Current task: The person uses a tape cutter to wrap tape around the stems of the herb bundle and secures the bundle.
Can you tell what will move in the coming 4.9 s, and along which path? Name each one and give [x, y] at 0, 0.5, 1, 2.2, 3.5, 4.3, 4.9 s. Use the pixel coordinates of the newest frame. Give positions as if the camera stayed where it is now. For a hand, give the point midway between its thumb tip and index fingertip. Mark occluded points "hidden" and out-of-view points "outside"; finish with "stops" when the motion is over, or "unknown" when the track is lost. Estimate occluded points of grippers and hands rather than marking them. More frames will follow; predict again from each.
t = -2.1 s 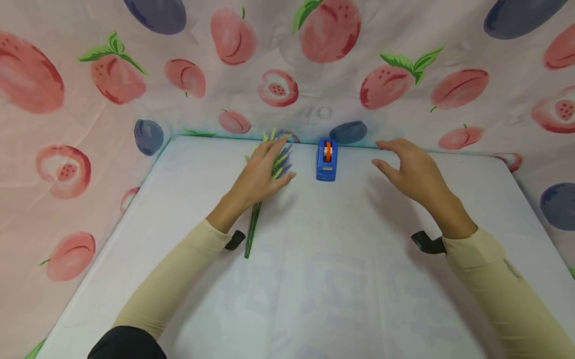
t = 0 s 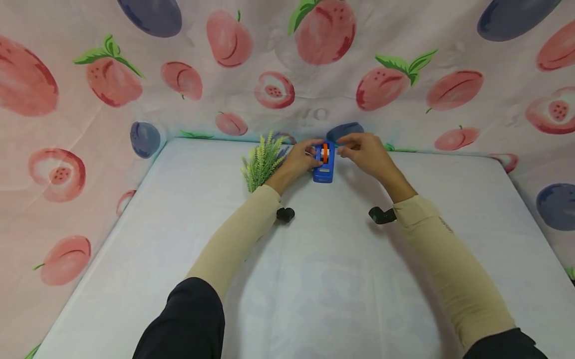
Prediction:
right hand: [339, 147] [326, 149] [322, 151] [319, 147] [329, 143] [332, 141] [328, 155]

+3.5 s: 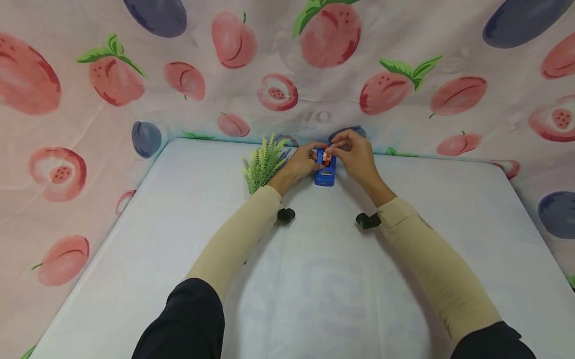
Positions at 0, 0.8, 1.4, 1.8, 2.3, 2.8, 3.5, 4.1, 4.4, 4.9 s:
strip of clear tape: hidden [330, 156] [327, 161] [327, 164] [327, 165] [328, 169] [327, 171] [327, 173] stops
right hand: [331, 145] [335, 144] [330, 157] [330, 166] [329, 170] [332, 169] [330, 176] [329, 182] [329, 184] [329, 187]

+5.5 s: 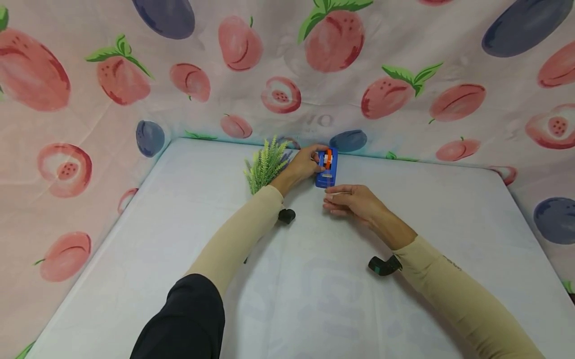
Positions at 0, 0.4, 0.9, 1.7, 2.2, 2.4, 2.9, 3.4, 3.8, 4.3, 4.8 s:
strip of clear tape: [327, 181] [327, 183] [327, 185] [327, 187] [326, 190] [326, 190] [325, 193] [325, 196] stops
right hand: [329, 193] [328, 196] [328, 200] [328, 204] [327, 208] [327, 210] [325, 214] [324, 219] [324, 222] [323, 225] [323, 228]

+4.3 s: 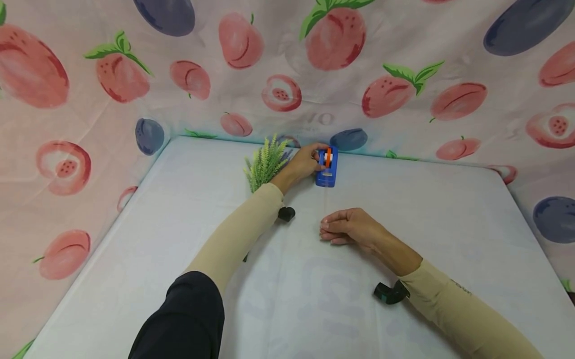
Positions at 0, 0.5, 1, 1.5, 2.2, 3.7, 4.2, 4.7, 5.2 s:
artificial lavender herb bundle: [261, 182] [261, 182] [261, 182] [261, 182] [261, 189] [290, 174] [340, 174] [372, 190] [383, 205]
left hand: [328, 158] [328, 157] [307, 158] [268, 182] [264, 222] [274, 217] [305, 210] [322, 211] [328, 216]

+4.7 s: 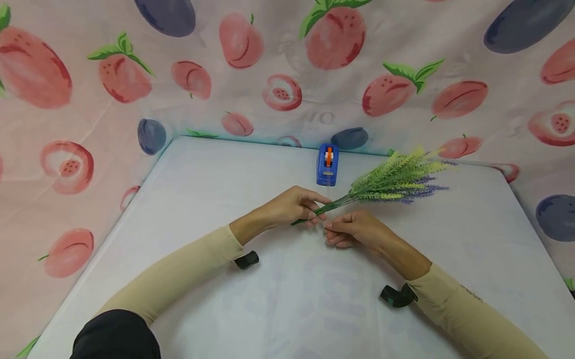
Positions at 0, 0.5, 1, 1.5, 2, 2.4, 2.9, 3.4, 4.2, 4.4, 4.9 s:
artificial lavender herb bundle: [370, 188] [382, 203] [381, 205] [391, 211] [393, 218] [392, 217] [395, 215] [397, 217] [397, 214] stops
right hand: [327, 229] [326, 227] [327, 222] [335, 202] [330, 217] [330, 213] [338, 217] [336, 214] [340, 212] stops

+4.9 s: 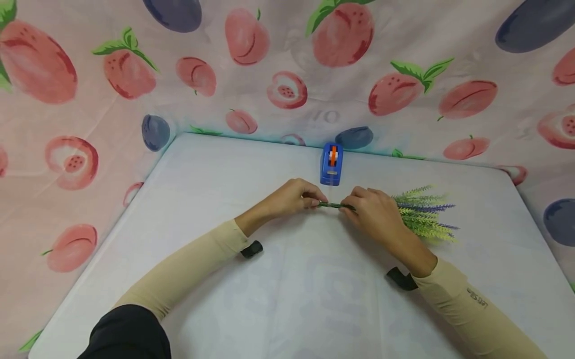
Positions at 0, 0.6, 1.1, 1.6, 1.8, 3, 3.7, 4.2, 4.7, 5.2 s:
artificial lavender herb bundle: [402, 211] [402, 212] [403, 211] [403, 208] [403, 208] [400, 199] [400, 194] [400, 198] [399, 198] [399, 192]
left hand: [323, 204] [322, 203] [322, 201] [321, 200] [321, 201] [321, 198] [321, 194] stops
right hand: [344, 208] [344, 209] [344, 206] [344, 204] [344, 203] [345, 200] [346, 195] stops

